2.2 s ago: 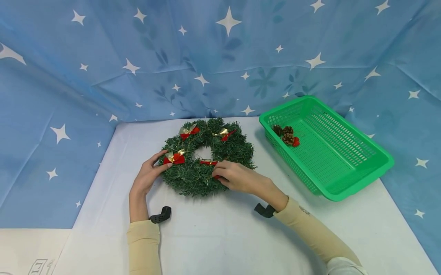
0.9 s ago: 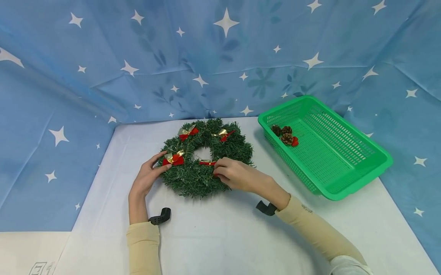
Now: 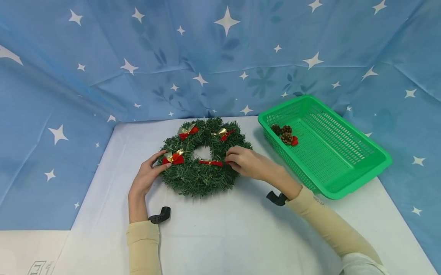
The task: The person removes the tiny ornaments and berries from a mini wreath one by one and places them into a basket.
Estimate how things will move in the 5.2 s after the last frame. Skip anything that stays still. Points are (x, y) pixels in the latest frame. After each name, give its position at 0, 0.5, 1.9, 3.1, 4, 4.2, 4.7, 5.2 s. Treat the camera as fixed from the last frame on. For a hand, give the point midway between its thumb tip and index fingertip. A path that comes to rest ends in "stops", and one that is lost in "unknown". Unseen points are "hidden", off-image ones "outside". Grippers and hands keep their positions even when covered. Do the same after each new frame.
small red berry ornament: (227, 163) (235, 158) (258, 140) (275, 129) (291, 131) (294, 133) (298, 137) (299, 139)
right hand: (232, 164) (239, 160) (261, 142) (281, 129) (296, 131) (298, 133) (303, 136) (303, 139)

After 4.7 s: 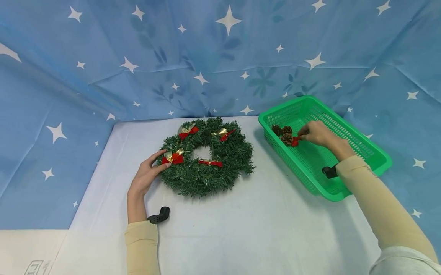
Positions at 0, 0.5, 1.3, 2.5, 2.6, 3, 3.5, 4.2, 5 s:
right hand: (303, 137) (304, 140) (302, 136) (287, 127) (285, 126) (276, 123) (268, 121) (254, 121) (234, 124)

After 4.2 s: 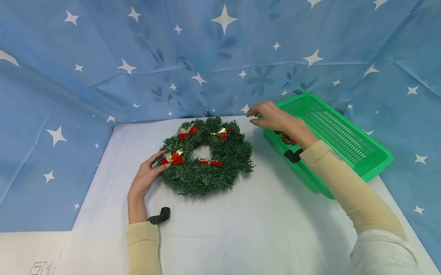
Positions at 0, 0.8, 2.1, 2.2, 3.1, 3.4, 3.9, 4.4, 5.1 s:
small red berry ornament: hidden hidden hidden hidden (193, 128) (192, 129) (191, 130) (195, 129) (203, 128)
right hand: (253, 120) (233, 123) (207, 125) (206, 125) (196, 128) (194, 130) (194, 130) (198, 130) (204, 130)

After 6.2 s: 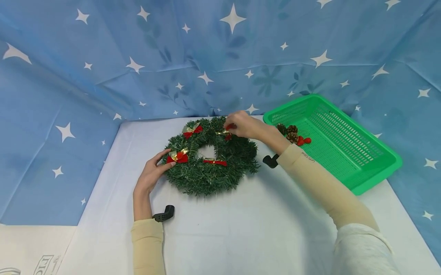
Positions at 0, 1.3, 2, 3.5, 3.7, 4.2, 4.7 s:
small red berry ornament: (229, 128) (252, 124) (266, 123) (298, 128) (300, 131) (303, 137) (302, 137)
right hand: (229, 130) (255, 127) (269, 125) (302, 131) (304, 132) (308, 136) (306, 137)

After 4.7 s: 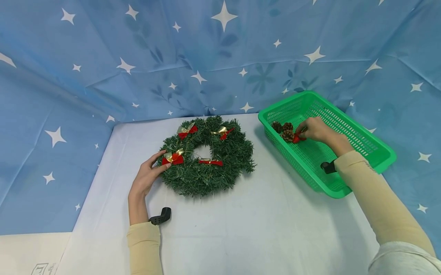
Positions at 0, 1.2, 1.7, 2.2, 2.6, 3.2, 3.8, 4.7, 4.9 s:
right hand: (302, 135) (296, 128) (290, 125) (282, 123) (272, 123) (257, 126) (240, 130) (216, 136) (212, 138)

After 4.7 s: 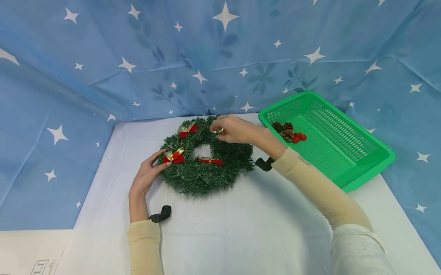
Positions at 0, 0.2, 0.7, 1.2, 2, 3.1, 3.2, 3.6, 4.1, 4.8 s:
small red berry ornament: hidden hidden hidden hidden (174, 154) (170, 154) (171, 154) (176, 152) (186, 148) (202, 143)
right hand: (217, 135) (212, 137) (200, 143) (189, 148) (176, 154) (176, 159) (177, 158) (179, 155) (188, 152) (204, 147)

